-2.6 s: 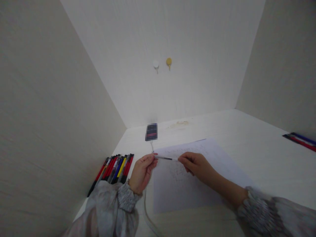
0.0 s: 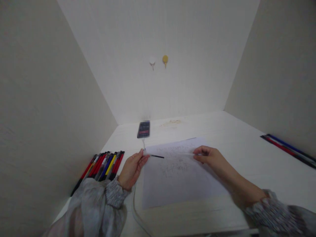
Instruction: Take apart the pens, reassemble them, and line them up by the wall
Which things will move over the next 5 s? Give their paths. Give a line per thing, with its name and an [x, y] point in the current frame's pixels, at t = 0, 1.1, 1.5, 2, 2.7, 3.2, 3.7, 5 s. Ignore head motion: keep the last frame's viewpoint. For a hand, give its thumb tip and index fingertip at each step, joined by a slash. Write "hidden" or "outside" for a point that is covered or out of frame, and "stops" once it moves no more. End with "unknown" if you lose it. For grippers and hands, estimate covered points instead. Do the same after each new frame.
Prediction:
black ink refill: [156, 156] [158, 159] [159, 160] [169, 160] [179, 162] [180, 156] hidden [180, 161]
clear front pen barrel: [146, 155] [148, 158] [148, 157] [146, 154] [146, 162] hidden hidden hidden
clear rear pen barrel: [193, 155] [204, 152] [204, 155] [204, 159] stops
small metal spring: hidden hidden hidden hidden [167, 159] [167, 159] [168, 159] [165, 167]
left hand: [143, 152]/[145, 153] [147, 153]/[148, 156] [147, 153]/[147, 156] [145, 152]/[144, 153] [154, 162]/[151, 161] [160, 177]/[157, 164] [159, 178]/[158, 165] [159, 178]/[161, 163]
right hand: [194, 157]/[193, 155] [210, 154]/[209, 155] [187, 156]/[187, 156] [174, 163]/[172, 165] [185, 162]/[183, 164] [182, 162]/[181, 160] [173, 157]/[174, 160] [183, 167]/[185, 167]

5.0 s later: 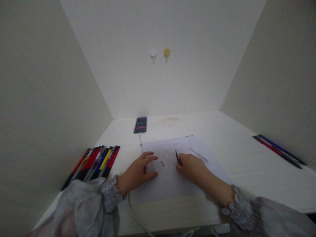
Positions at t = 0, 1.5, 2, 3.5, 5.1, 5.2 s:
black pen click button: hidden hidden [188, 153] [183, 160] stops
left hand: [156, 174]/[158, 159] [154, 169]/[158, 163] [154, 169]/[159, 164] [155, 173]/[156, 161] [146, 152]/[144, 152] [146, 152]/[144, 152]
right hand: [180, 164]/[181, 163] [185, 151]/[185, 153] [187, 149]/[189, 153] [203, 156]/[204, 156] [216, 144]/[215, 148] [214, 144]/[212, 147]

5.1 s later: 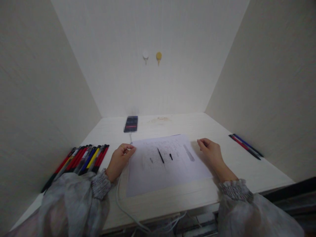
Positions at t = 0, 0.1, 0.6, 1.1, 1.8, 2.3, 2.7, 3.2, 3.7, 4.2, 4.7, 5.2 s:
black ink refill: [161, 156] [161, 156] [160, 155] [154, 148] [150, 153] [147, 155] [150, 152] [150, 148] [142, 154] [142, 154] [142, 156] [143, 158]
small metal spring: [152, 160] [152, 160] [152, 160] [152, 160] hidden hidden [149, 161] [142, 156] [134, 147] [134, 147] [135, 149] [139, 153]
left hand: [136, 149]/[135, 149] [136, 149]/[134, 149] [137, 150]/[135, 151] [138, 151]/[136, 153] [140, 154]/[138, 155] [140, 154]/[138, 155] [140, 154]/[139, 155] [141, 156]/[141, 155] [131, 144]/[132, 146] [132, 145]/[133, 146] [135, 147]/[134, 145] [139, 151]/[136, 142]
right hand: [199, 141]/[198, 145] [197, 141]/[195, 144] [160, 158]/[163, 157] [158, 154]/[157, 151] [152, 159]/[152, 157] [148, 161]/[149, 159] [151, 159]/[152, 159] [141, 156]/[142, 159] [146, 159]/[147, 169] [145, 160]/[148, 171] [146, 162]/[145, 166] [145, 164]/[146, 167]

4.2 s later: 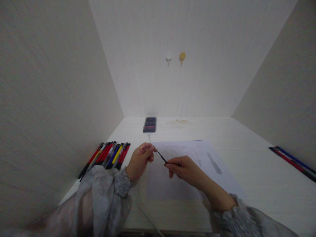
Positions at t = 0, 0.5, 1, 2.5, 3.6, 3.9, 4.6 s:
black ink refill: [163, 158] [163, 160] [163, 162] [166, 158] [165, 157] [166, 156] [167, 153]
clear front pen barrel: hidden hidden hidden [152, 146] [153, 147] [155, 150] [157, 156]
small metal spring: [156, 149] [157, 152] [160, 156] [164, 150] [160, 150] hidden hidden
left hand: [154, 147]/[154, 149] [156, 150]/[155, 147] [161, 155]/[157, 144] [152, 145]/[153, 144] [154, 147]/[155, 146] [158, 151]/[157, 150] [163, 159]/[160, 154]
right hand: [167, 165]/[170, 177] [167, 167]/[166, 171] [166, 169]/[166, 173] [168, 164]/[167, 167] [170, 163]/[167, 164] [171, 159]/[167, 160] [177, 153]/[177, 151]

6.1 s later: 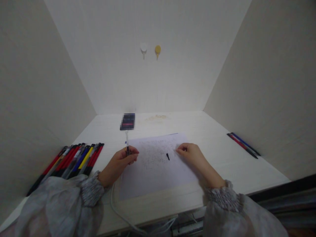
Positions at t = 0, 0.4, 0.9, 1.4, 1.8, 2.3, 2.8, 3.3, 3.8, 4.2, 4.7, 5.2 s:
black ink refill: [128, 149] [128, 149] [129, 151] [128, 155] [125, 152] [125, 151] [121, 147] [121, 147] [121, 147] [123, 148] [122, 148] [120, 148]
black pen click button: [168, 157] [168, 157] [168, 157] [167, 156] [167, 156] [156, 151] [143, 148] [146, 145] [140, 148] [139, 151] stops
small white pen ratchet piece: [176, 150] [175, 152] [154, 156] [141, 161] [140, 157] [141, 155] [136, 149] [136, 149] [137, 150] [137, 151] hidden hidden
left hand: [138, 155]/[138, 153] [138, 155]/[138, 154] [141, 156]/[141, 156] [141, 161]/[141, 159] [140, 158]/[138, 156] [140, 157]/[140, 153] [136, 150]/[136, 150] [135, 151]/[135, 149] [135, 150]/[134, 150] [137, 152]/[136, 151] stops
right hand: [178, 150]/[178, 153] [178, 154]/[176, 155] [157, 157]/[155, 151] [143, 157]/[147, 154] [166, 150]/[169, 151] [161, 151]/[158, 150] [147, 147]/[145, 147] [149, 146]/[148, 147] [143, 149]/[143, 150] [139, 153]/[138, 152] [139, 153]/[138, 153] [159, 139]/[162, 142]

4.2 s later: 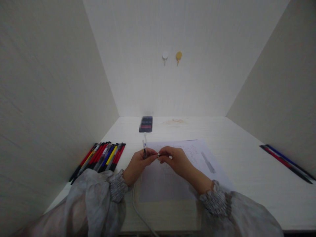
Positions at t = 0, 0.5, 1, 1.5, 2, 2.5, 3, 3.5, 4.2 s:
clear rear pen barrel: [208, 163] [208, 163] [205, 161] [203, 160] [189, 154] [167, 163] [163, 164] [161, 165] [160, 165]
black pen click button: [159, 155] [159, 155] [159, 157] [158, 156] [156, 153] [154, 153] [153, 154] [155, 154] [158, 158]
right hand: [160, 158]/[159, 156] [160, 158]/[158, 157] [179, 145]/[181, 148] [204, 157]/[203, 157] [191, 152]/[193, 154] [166, 160]/[167, 161] [164, 161]/[164, 164] [161, 164]/[161, 166] [160, 163]/[160, 166]

